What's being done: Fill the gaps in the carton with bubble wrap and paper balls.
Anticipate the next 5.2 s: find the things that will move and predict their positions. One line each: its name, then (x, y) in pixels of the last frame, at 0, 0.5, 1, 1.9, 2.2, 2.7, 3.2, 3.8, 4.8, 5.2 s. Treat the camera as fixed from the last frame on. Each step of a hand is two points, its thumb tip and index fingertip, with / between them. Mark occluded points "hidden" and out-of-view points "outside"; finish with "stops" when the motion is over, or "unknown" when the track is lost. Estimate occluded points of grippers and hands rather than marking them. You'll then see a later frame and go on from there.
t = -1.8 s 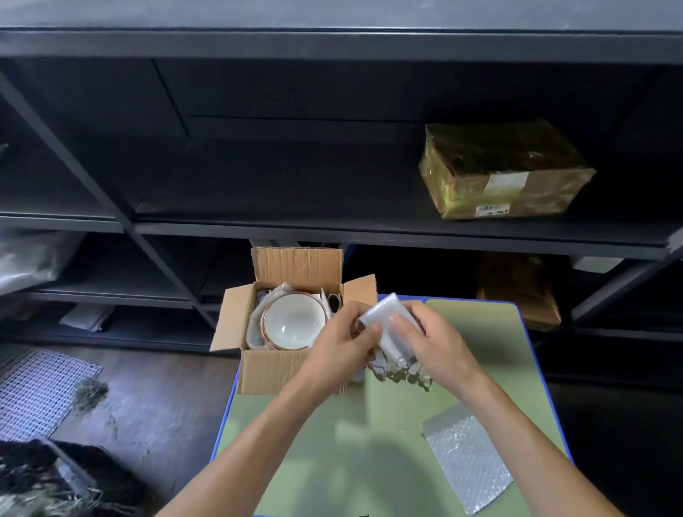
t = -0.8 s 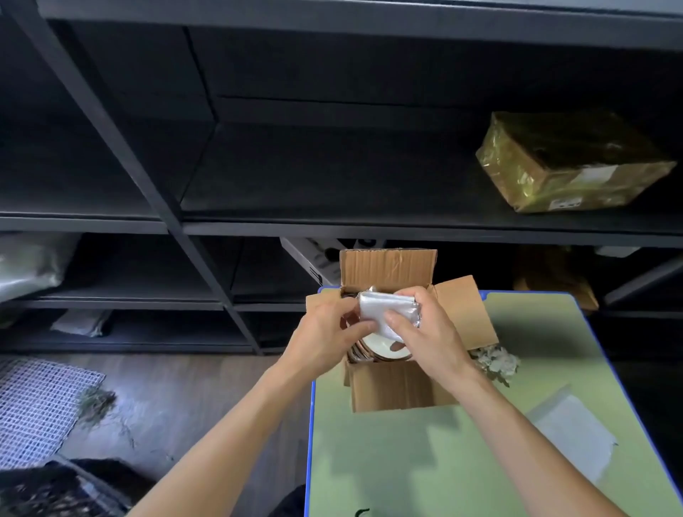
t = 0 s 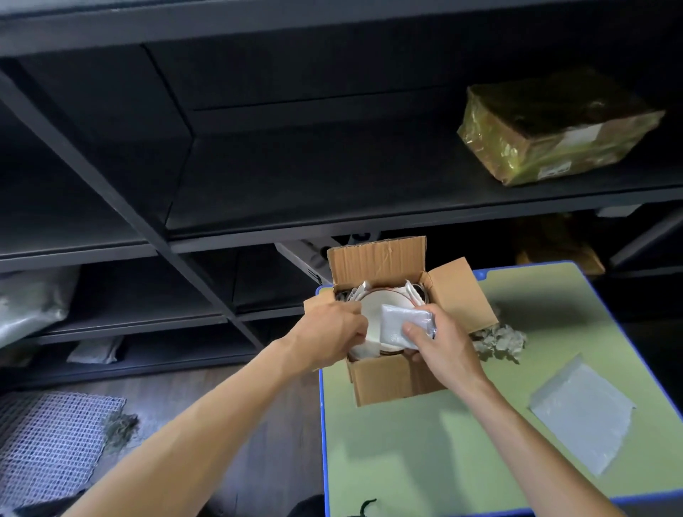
folded bubble wrap: (404, 325) (403, 326) (404, 327) (354, 350) stops
left hand: (358, 332)/(357, 337) (357, 356)/(354, 349) (361, 336)/(356, 336) (349, 326)/(352, 330) (349, 324)/(357, 325) (350, 325)/(351, 328) (350, 323)/(358, 325) (343, 325)/(351, 331) (353, 330)/(362, 326) (363, 336)/(360, 331)
right hand: (406, 325)/(409, 319) (406, 326)/(411, 321) (407, 327)/(410, 318) (378, 344)/(369, 342) (347, 352)/(361, 341) (353, 340)/(361, 335) (350, 343)/(351, 336) (352, 343)/(355, 339) (356, 344)/(351, 344) (360, 361)/(352, 361)

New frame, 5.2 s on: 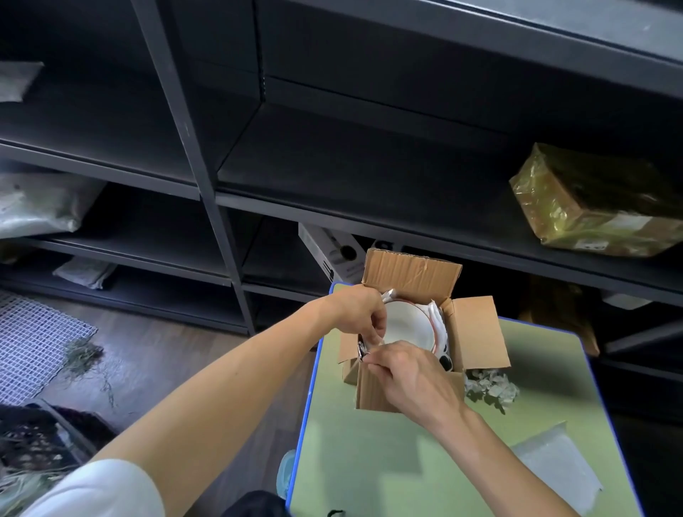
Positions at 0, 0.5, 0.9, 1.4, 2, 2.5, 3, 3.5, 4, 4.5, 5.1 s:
folded bubble wrap: (367, 346) (373, 346) (375, 348) (377, 347) (376, 350) (372, 345) (376, 346) (380, 351) stops
left hand: (378, 340)/(377, 334) (376, 338)/(376, 335) (376, 338)/(376, 336) (376, 341)/(377, 336) (376, 335)/(377, 334) (369, 332)/(371, 333) (368, 329)/(373, 331) (376, 338)/(375, 337) (376, 336)/(376, 335) (368, 330)/(373, 325) (377, 317)/(366, 299)
right hand: (374, 362)/(364, 360) (383, 362)/(375, 362) (378, 365)/(367, 351) (376, 365)/(364, 360) (401, 355)/(383, 351) (377, 365)/(368, 364) (391, 363)/(387, 364) (384, 365)/(374, 359) (386, 367)/(374, 356) (435, 355)/(420, 347) (416, 348)/(421, 313)

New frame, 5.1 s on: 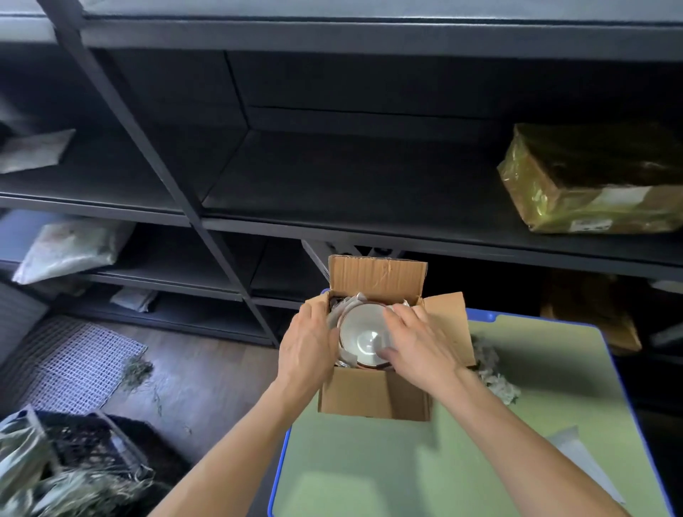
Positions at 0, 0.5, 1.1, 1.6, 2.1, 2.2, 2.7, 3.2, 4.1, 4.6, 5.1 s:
crumpled paper ball: (502, 388) (502, 388) (502, 388) (502, 388) (502, 388) (502, 388) (502, 388) (502, 388) (502, 388) (507, 405) (510, 415)
left hand: (337, 321)/(328, 304) (333, 315)/(332, 316) (321, 315)/(326, 316) (323, 319)/(321, 323) (339, 331)/(320, 331) (341, 334)/(320, 339) (334, 344)/(337, 350) (417, 361)/(401, 382) (492, 408)/(486, 390) (506, 416)/(500, 384) (519, 438)/(506, 386)
right hand: (379, 350)/(386, 314) (350, 351)/(371, 298) (349, 354)/(372, 298) (351, 349)/(375, 305) (376, 345)/(381, 318) (388, 353)/(389, 327) (395, 360)/(391, 341) (463, 366)/(459, 370) (493, 402)/(512, 377) (522, 416)/(524, 405) (528, 430)/(520, 413)

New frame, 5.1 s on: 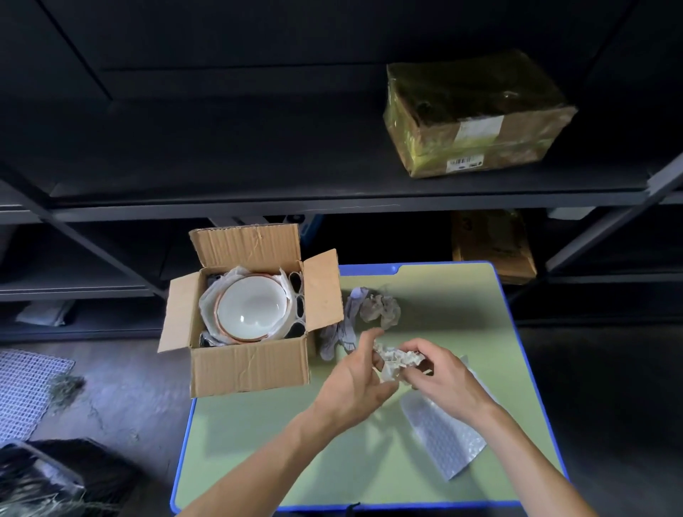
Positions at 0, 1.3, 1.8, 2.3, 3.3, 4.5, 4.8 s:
crumpled paper ball: (395, 360) (294, 273) (283, 267) (278, 270) (293, 276) (295, 275) (298, 274)
left hand: (396, 380)/(386, 334) (301, 292)/(289, 309) (274, 288)/(278, 291) (271, 290)/(273, 289) (282, 296)/(286, 283) (298, 288)/(290, 295) (292, 287)/(291, 292)
right hand: (405, 372)/(397, 357) (303, 277)/(302, 258) (297, 272)/(283, 260) (297, 274)/(291, 274) (304, 317)/(298, 295) (331, 337)/(321, 326) (351, 334)/(336, 321)

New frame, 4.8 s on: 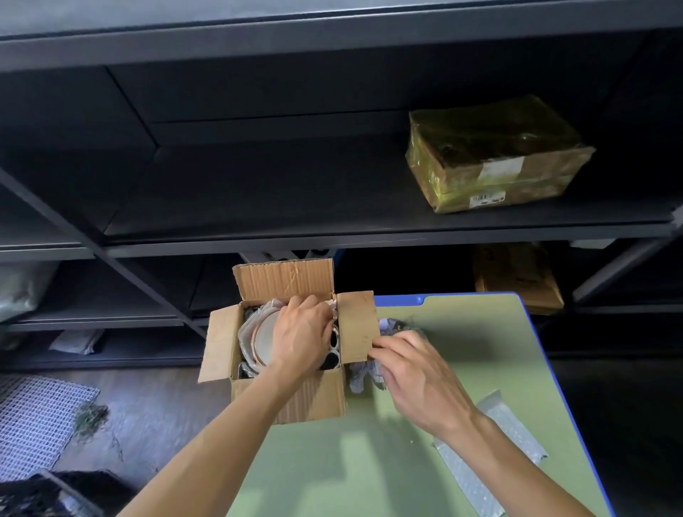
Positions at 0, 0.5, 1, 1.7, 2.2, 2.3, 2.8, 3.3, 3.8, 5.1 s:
crumpled paper ball: (410, 391) (410, 391) (414, 384) (408, 388) (330, 350) stops
left hand: (326, 319)/(325, 324) (334, 316)/(330, 321) (404, 402)/(403, 406) (405, 400)/(402, 380) (319, 363)/(315, 358) (317, 362)/(315, 356) (322, 368)/(316, 369) (317, 363)/(311, 376) (317, 358)/(321, 356) (328, 368)/(318, 381)
right hand: (386, 367)/(371, 353) (429, 369)/(414, 356) (411, 402)/(410, 365) (405, 400)/(404, 378) (338, 349)/(322, 342) (336, 346)/(321, 342) (342, 353)/(322, 348) (323, 353)/(315, 347) (347, 360)/(342, 363) (340, 374)/(349, 369)

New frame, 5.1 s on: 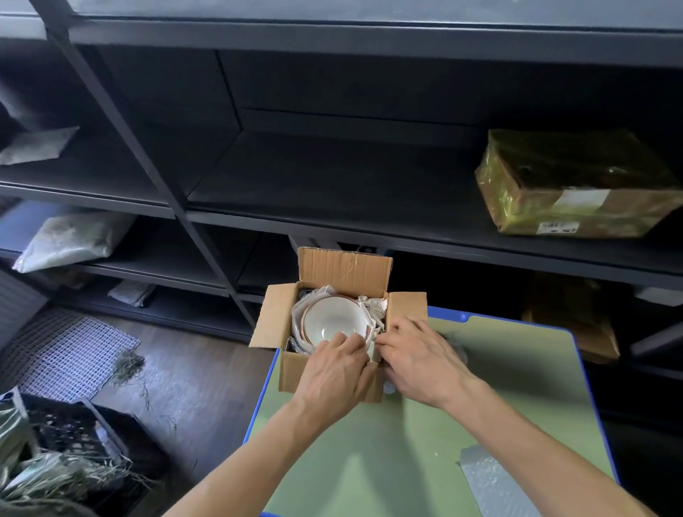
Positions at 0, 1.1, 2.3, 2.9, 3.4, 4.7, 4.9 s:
crumpled paper ball: (458, 351) (458, 351) (484, 389) (418, 362) (355, 332) (300, 295) (301, 290)
left hand: (373, 359)/(360, 369) (448, 403)/(448, 381) (476, 389)/(473, 360) (412, 362)/(411, 344) (318, 328)/(322, 320) (294, 305)/(296, 312) (298, 307)/(303, 306)
right hand: (384, 367)/(391, 365) (490, 420)/(484, 388) (474, 398)/(476, 386) (413, 371)/(412, 350) (360, 330)/(356, 314) (320, 293)/(305, 293) (316, 290)/(309, 291)

